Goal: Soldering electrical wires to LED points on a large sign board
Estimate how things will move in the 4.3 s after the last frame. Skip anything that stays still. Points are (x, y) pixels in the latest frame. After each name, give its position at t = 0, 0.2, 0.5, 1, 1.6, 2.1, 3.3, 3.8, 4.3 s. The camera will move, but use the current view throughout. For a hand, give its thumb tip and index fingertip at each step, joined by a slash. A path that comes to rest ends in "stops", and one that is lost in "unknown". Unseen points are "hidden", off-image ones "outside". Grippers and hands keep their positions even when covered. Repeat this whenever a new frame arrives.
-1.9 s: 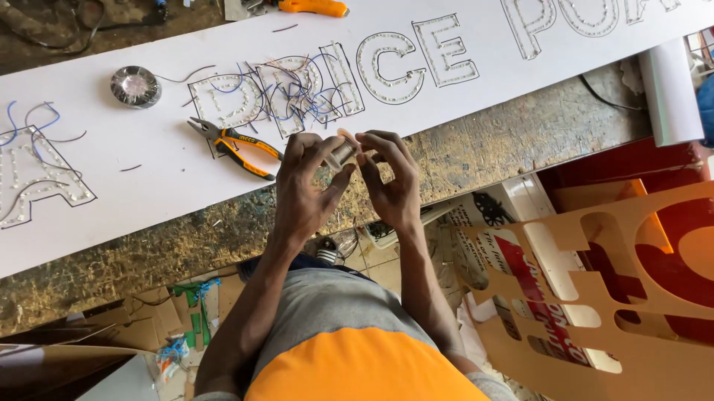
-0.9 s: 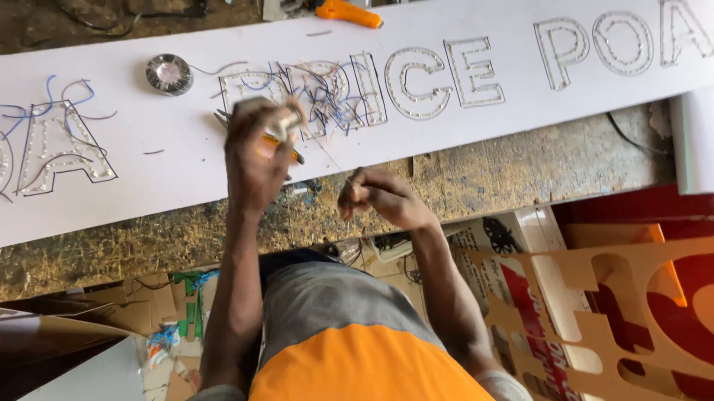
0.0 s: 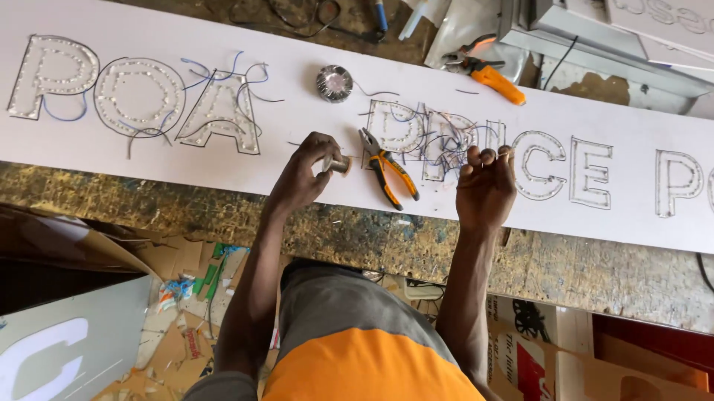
small spool of solder wire: (336, 164) (294, 125) (303, 123) (313, 132) stops
orange and black pliers: (385, 165) (385, 165) (385, 165) (385, 165) (385, 165) (412, 152) (398, 190) (519, 192) (529, 201)
left hand: (330, 173)/(339, 158) (306, 134)/(286, 118) (319, 132)/(306, 95) (350, 121)/(356, 130) (360, 122)/(367, 121) (364, 123)/(367, 122) (360, 121)/(363, 123) (363, 134)/(367, 132) (370, 137)/(372, 140)
right hand: (504, 158)/(502, 154) (490, 144)/(491, 141) (457, 124)/(451, 121) (370, 96)/(367, 99) (396, 140)/(403, 123) (414, 175)/(420, 146) (389, 202)/(397, 164) (515, 192)/(523, 182) (380, 136)/(373, 129)

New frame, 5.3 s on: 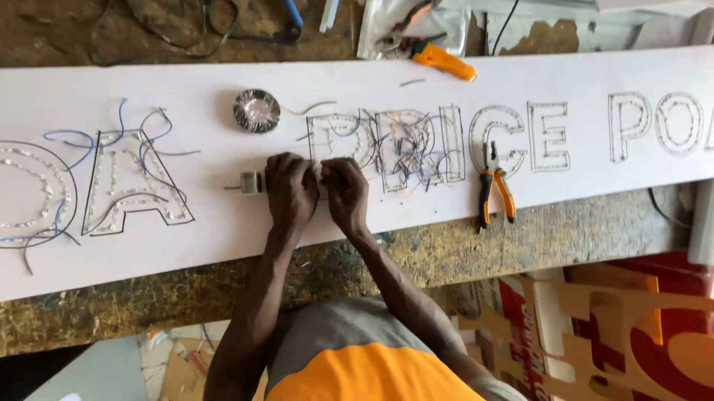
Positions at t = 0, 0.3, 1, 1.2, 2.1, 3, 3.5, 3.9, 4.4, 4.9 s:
blue-handled soldering iron: (291, 11) (291, 11) outside outside (322, 156) (440, 154) (445, 130) (444, 136) (431, 157) (410, 171)
short blue wire: hidden hidden hidden hidden hidden (348, 138) (366, 123) (368, 123) (318, 185) (317, 177)
left hand: (312, 166)/(313, 166) (303, 188)/(307, 155) (249, 96)/(239, 67) (257, 86)/(254, 62) (324, 152)/(310, 98) (328, 174)/(309, 143) (360, 142)/(368, 137) (365, 130)/(366, 129) (312, 178)/(317, 168) (311, 179)/(314, 175)
right hand: (326, 168)/(323, 162) (320, 162)/(315, 160) (285, 16)/(288, 17) (290, 41)/(305, 24) (337, 132)/(339, 130) (460, 140)/(455, 142) (464, 137)/(456, 141) (466, 144)/(457, 148) (456, 148)/(447, 153) (443, 161)/(438, 162)

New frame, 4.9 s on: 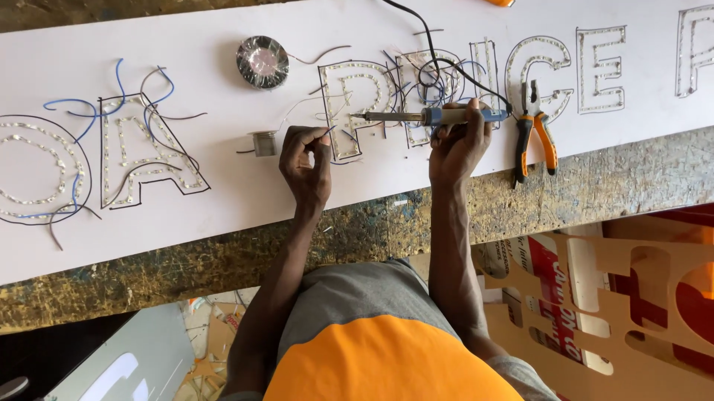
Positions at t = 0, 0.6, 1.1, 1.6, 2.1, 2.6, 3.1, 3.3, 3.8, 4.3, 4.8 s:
blue-handled soldering iron: (437, 116) (430, 122) (429, 122) (426, 119) (425, 120) (425, 120) (424, 120) (424, 121) (424, 120) (427, 118) (432, 118)
left hand: (326, 134)/(328, 129) (330, 126)/(329, 129) (332, 126)/(333, 128) (329, 129)/(331, 132) (329, 131)/(330, 136) (328, 131)/(330, 132) (327, 130)/(330, 134) (328, 131)/(329, 137) (328, 130)/(330, 133) (329, 132)/(331, 137) (334, 147)/(332, 138)
right hand: (474, 104)/(468, 106) (471, 111)/(466, 114) (470, 110)/(465, 113) (466, 109)/(455, 115) (467, 109)/(457, 116) (465, 109)/(458, 114) (463, 108)/(453, 115) (464, 109)/(456, 116) (463, 109)/(456, 113) (467, 107)/(456, 113) (471, 111)/(464, 115)

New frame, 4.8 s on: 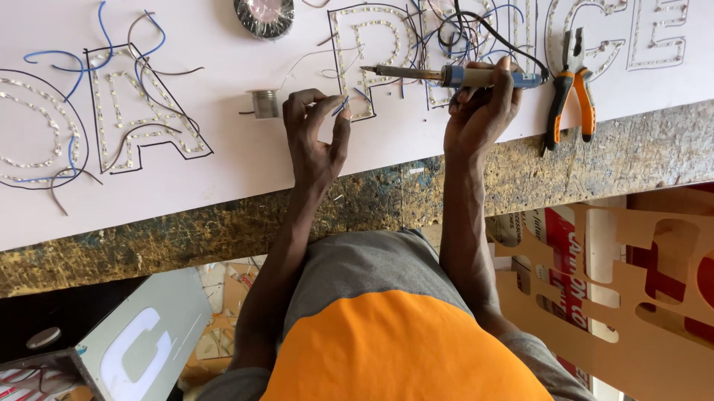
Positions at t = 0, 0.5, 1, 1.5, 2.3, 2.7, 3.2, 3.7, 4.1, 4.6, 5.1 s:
blue-handled soldering iron: (457, 76) (462, 72) (487, 63) (460, 76) (444, 86) (441, 85) (440, 84) (438, 83) (442, 84) (498, 80) (534, 67)
short blue wire: (341, 107) (361, 135) stops
short brown wire: (317, 6) (317, 6) (323, 42) (328, 69) (347, 91) (344, 90) (343, 90) (341, 91) (341, 94) (339, 117) (337, 137)
left hand: (345, 110)/(343, 100) (311, 113)/(307, 94) outside (315, 79)/(323, 68) (341, 98)/(343, 98) (340, 96)/(341, 95) (340, 96)/(340, 94) (339, 95)/(339, 94) (339, 101)/(339, 99) (362, 140)/(362, 115) (402, 98)/(430, 86)
right hand: (504, 68)/(495, 73) (509, 64)/(503, 70) (532, 68)/(512, 66) (508, 67)/(501, 66) (495, 72)/(482, 78) (491, 70)/(481, 79) (489, 70)/(478, 78) (488, 68)/(469, 78) (492, 68)/(477, 78) (546, 75)/(518, 73) (578, 74)/(564, 60)

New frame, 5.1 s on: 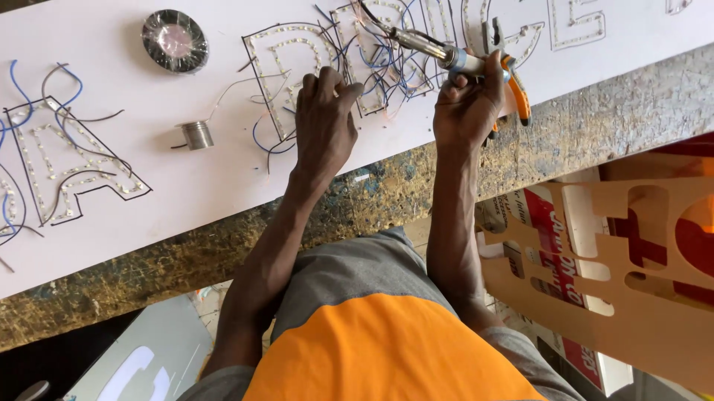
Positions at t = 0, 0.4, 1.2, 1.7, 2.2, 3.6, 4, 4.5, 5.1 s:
blue-handled soldering iron: (457, 59) (456, 24) (424, 57) (399, 59) (373, 68) (357, 72) (357, 72) (374, 63) (426, 40)
short blue wire: hidden (361, 101) (291, 162) (268, 141) (257, 116) (252, 118) (252, 119) (257, 125) (271, 146)
left hand: (333, 108)/(356, 92) (342, 111)/(351, 106) (301, 148)/(263, 151) (274, 133)/(268, 130) (260, 121)/(259, 120) (257, 122)/(260, 120) (257, 122)/(259, 120) (261, 129)/(263, 126) (319, 115)/(318, 112)
right hand: (499, 61)/(484, 48) (493, 6)/(478, 15) (461, 36)/(451, 45) (435, 41)/(428, 44) (411, 43)/(403, 53) (395, 48)/(390, 53) (395, 47)/(388, 53) (416, 39)/(403, 48) (468, 28)/(458, 32)

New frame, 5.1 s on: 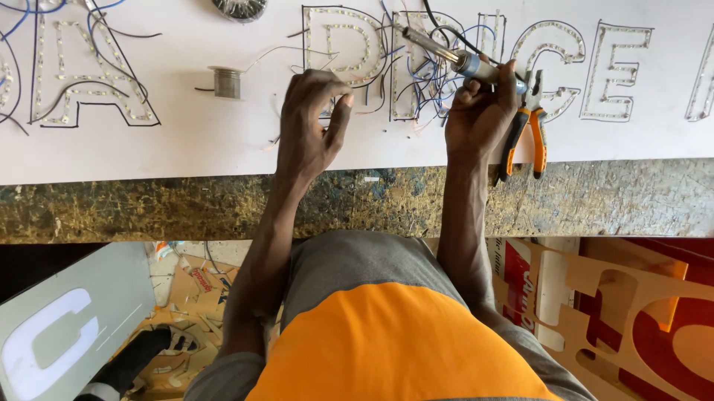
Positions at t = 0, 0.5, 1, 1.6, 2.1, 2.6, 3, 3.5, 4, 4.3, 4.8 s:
blue-handled soldering iron: (469, 65) (488, 66) (444, 69) (401, 72) (397, 72) (397, 74) (396, 74) (401, 71) (469, 66) (490, 65) (489, 72)
short blue wire: (296, 107) (302, 126) stops
short pale pinkish wire: hidden (394, 17) (315, 68) (304, 75) (303, 76) (304, 77) (304, 75) (307, 75) (327, 120) (278, 146) (278, 146)
left hand: (350, 98)/(349, 95) (376, 24)/(380, 30) (299, 79)/(301, 73) (296, 86)/(300, 83) (295, 82)/(299, 83) (296, 83)/(298, 82) (297, 80)/(300, 83) (298, 86)/(301, 82) (324, 120)/(321, 117) (385, 88)/(391, 79) (388, 67)/(391, 63)
right hand: (511, 66)/(500, 67) (525, 71)/(510, 74) (487, 65)/(478, 66) (446, 62)/(435, 69) (440, 64)/(434, 69) (439, 65)/(433, 71) (438, 64)/(430, 73) (446, 64)/(433, 68) (518, 65)/(500, 63) (529, 72)/(509, 64) (527, 76)/(515, 73)

